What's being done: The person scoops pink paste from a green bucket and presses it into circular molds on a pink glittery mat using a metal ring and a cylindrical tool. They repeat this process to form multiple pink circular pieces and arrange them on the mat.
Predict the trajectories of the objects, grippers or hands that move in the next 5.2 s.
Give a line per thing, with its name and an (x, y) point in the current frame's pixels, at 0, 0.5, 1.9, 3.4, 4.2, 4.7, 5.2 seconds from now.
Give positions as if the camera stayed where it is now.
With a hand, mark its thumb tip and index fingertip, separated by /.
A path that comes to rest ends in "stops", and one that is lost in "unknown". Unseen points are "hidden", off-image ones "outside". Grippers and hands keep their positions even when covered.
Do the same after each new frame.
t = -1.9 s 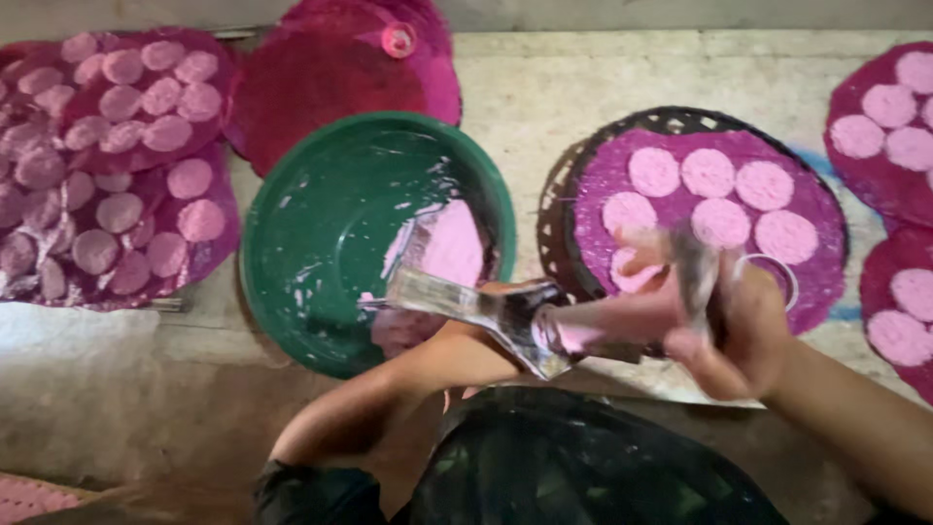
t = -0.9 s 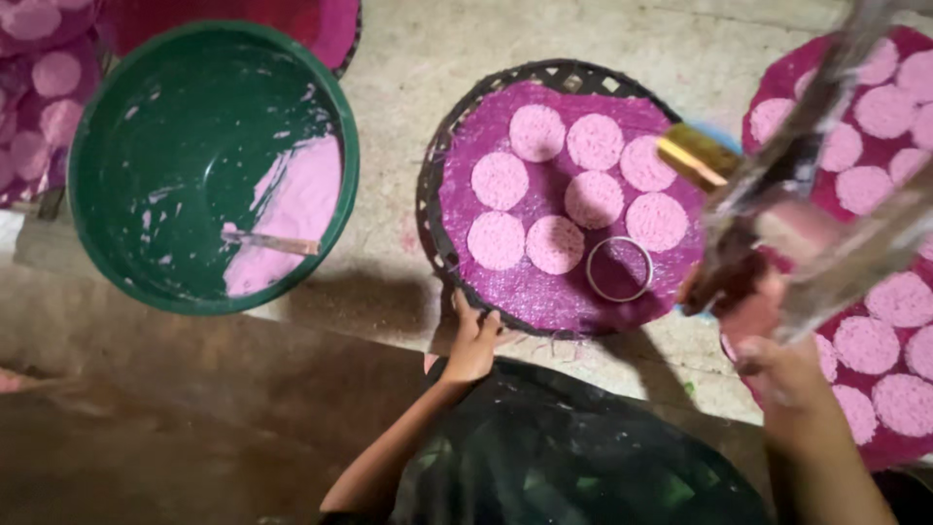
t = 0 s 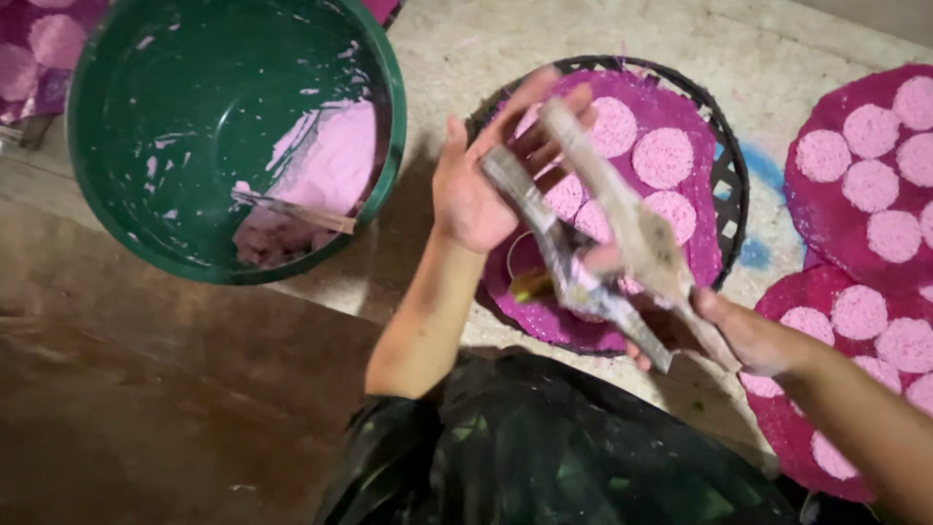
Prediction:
metal hand press with brass nozzle: (605, 255) (577, 230) (568, 214) (764, 232) (693, 218) (564, 211) (542, 218)
white ring mold: (531, 262) (531, 262) (531, 262) (497, 223) (521, 246) stops
magenta mat with pink paste discs: (612, 197) (612, 197) (612, 197) (612, 197) (596, 209) (622, 203) (622, 203)
left hand: (452, 139)/(531, 101) (431, 153)/(458, 149) (441, 131)/(465, 136) (508, 260)/(484, 180) (486, 253)/(471, 220) (415, 128)/(464, 142) (408, 155)/(441, 177)
right hand: (710, 295)/(634, 331) (649, 243)/(651, 282) (626, 235)/(627, 274) (803, 339)/(735, 285) (748, 286)/(678, 280) (622, 213)/(633, 273) (589, 225)/(620, 261)

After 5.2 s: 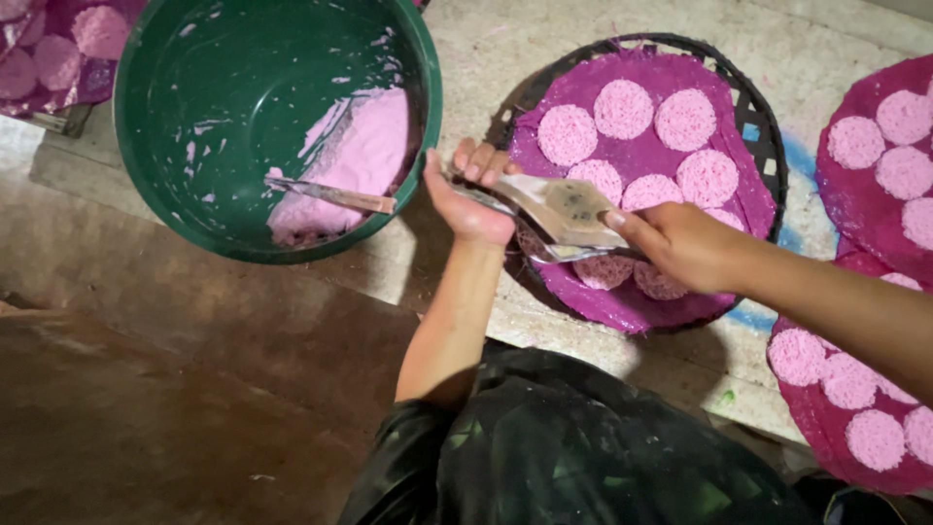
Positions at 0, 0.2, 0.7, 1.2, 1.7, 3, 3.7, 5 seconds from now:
metal hand press with brass nozzle: (561, 211) (568, 194) (567, 209) (570, 183) (585, 182) (772, 218) (537, 25) (456, 40)
white ring mold: (535, 239) (535, 239) (535, 239) (535, 239) (545, 243) (555, 251) (453, 276) hidden
magenta mat with pink paste discs: (641, 187) (641, 187) (641, 187) (641, 187) (641, 187) (641, 187) (641, 187) (664, 222)
left hand: (427, 146)/(460, 169) (444, 130)/(470, 153) (439, 137)/(470, 161) (439, 113)/(474, 136) (517, 213)/(525, 192) (556, 286)/(547, 206) (465, 302)/(440, 230) (544, 165)/(540, 158)
right hand: (610, 219)/(641, 257) (619, 206)/(637, 227) (616, 216)/(633, 246) (622, 197)/(630, 219) (645, 202)/(647, 232) (786, 292)/(717, 282) (551, 124)/(563, 116) (778, 234)/(793, 229)

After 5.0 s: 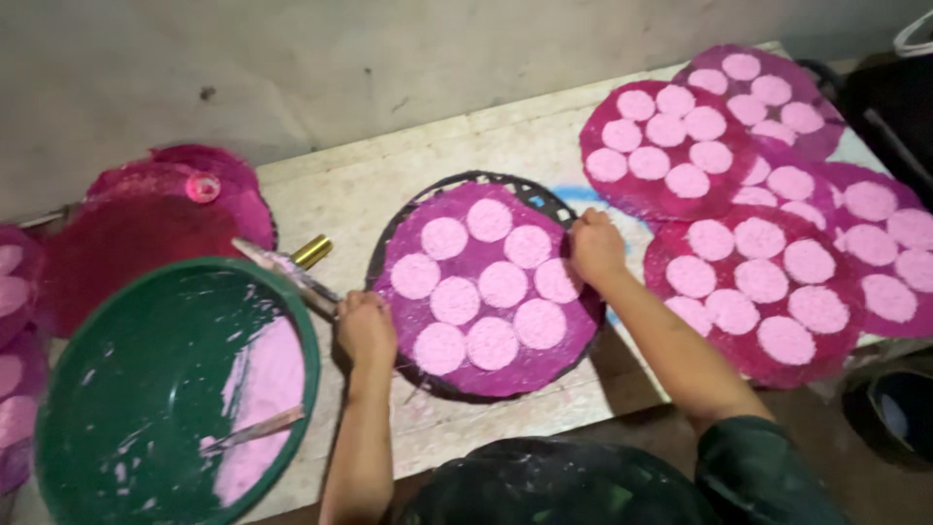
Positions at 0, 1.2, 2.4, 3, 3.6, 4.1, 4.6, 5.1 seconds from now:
magenta mat with pink paste discs: (484, 287) (711, 202) (652, 267) stops
black woven round tray: (485, 284) (485, 284) (477, 284) (405, 306) (400, 284) (437, 271) (443, 278) (448, 278)
stack of red and pink mats: (153, 226) (153, 226) (153, 226) (153, 226) (182, 242) (194, 230) (183, 244) (168, 243)
left hand: (388, 305)/(382, 302) (593, 167)/(585, 151) (391, 364)/(380, 350) outside (52, 322)/(43, 334) (95, 289)/(59, 298) (91, 306)/(58, 295) (77, 269)/(69, 270)
right hand: (572, 244)/(576, 235) (798, 216)/(797, 218) (608, 278)/(607, 272) (206, 308)/(198, 294) (362, 326)/(363, 316) (381, 328)/(383, 321) (386, 329)/(388, 324) (396, 325)/(399, 318)

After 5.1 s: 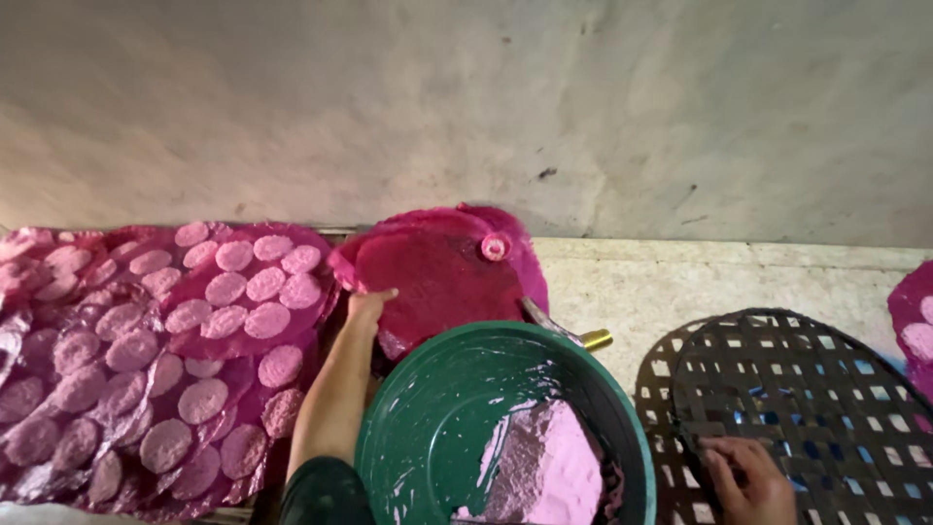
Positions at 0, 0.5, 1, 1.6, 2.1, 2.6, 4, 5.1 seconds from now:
white ring mold: outside outside outside outside outside outside outside (793, 478)
black woven round tray: (802, 427) (859, 430) (921, 457) (921, 457) (921, 457) hidden hidden hidden
stack of red and pink mats: (437, 277) (402, 206) (665, 230) (760, 425) (748, 414) (752, 446) (783, 413) (783, 413)
plain bright pink glittery mat: hidden hidden hidden hidden outside outside (828, 324) (815, 382)
left hand: (403, 281)/(384, 278) (409, 159)/(391, 122) (806, 150)/(768, 105) (743, 435)/(717, 414) (715, 422)/(692, 403) (716, 440)/(682, 403) outside (751, 477)/(736, 466)
right hand: (713, 452)/(710, 444) (796, 447)/(793, 438) (899, 423)/(862, 384) outside outside outside outside outside

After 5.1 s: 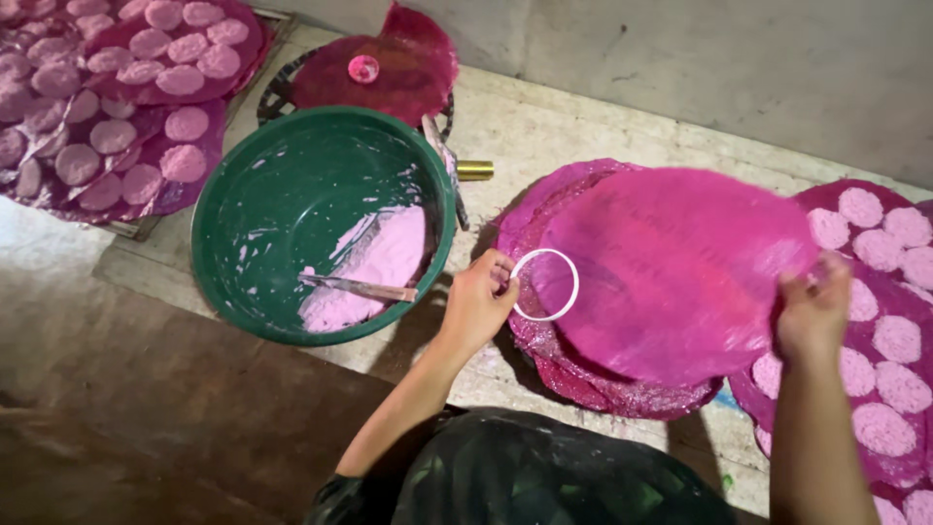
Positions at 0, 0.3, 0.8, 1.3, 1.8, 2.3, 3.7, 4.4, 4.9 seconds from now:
metal hand press with brass nozzle: (449, 171) (449, 171) (478, 181) (464, 90) (180, 358) (137, 276) (207, 185) (217, 232) (203, 212)
white ring mold: (544, 284) (566, 293) (555, 286) (545, 280) stops
plain bright pink glittery mat: (674, 273) (626, 280) (617, 256) stops
wooden-handled spatula: (360, 287) (360, 287) (360, 287) (360, 287) (360, 287) (360, 287) (269, 193) (386, 250) (345, 286)
left hand: (517, 282)/(509, 271) (549, 285)/(537, 272) (421, 387)/(429, 353) (251, 219)/(222, 143) (213, 335)/(237, 326) (57, 280)/(119, 265) (159, 232)/(180, 215) (231, 234)/(203, 201) (216, 218)/(165, 173)
right hand: (787, 281)/(809, 256) (727, 299)/(759, 278) (456, 198)/(448, 197) (494, 163)/(495, 145) (126, 351)/(173, 289) (281, 249)/(271, 230) (314, 222)/(280, 184) (390, 262)/(391, 249) (346, 296)/(326, 288)

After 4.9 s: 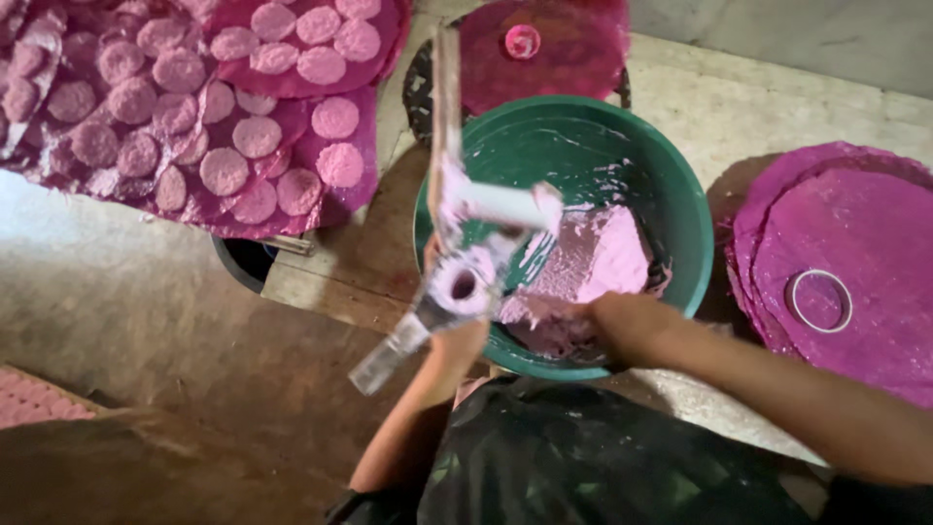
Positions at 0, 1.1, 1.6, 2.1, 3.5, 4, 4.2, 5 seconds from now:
metal hand press with brass nozzle: (458, 248) (470, 238) (494, 237) (458, 227) (502, 242) (496, 236) (436, 188) (457, 172)
wooden-handled spatula: (583, 311) (630, 255) (632, 240) (621, 237) (631, 261) (640, 267) (617, 223) (525, 260)
left hand: (501, 262)/(451, 218) (498, 267)/(500, 240) (517, 265)/(517, 226) (484, 252)/(483, 223) (522, 272)/(526, 236) (507, 253)/(505, 198) (467, 218)/(448, 171) (487, 199)/(452, 138)
right hand: (603, 327)/(566, 314) (694, 282)/(662, 265) (675, 267)/(648, 248) (696, 264)/(676, 248) (564, 279)/(552, 257) (577, 282)/(562, 256) (660, 262)/(625, 228) (553, 299)/(545, 261)

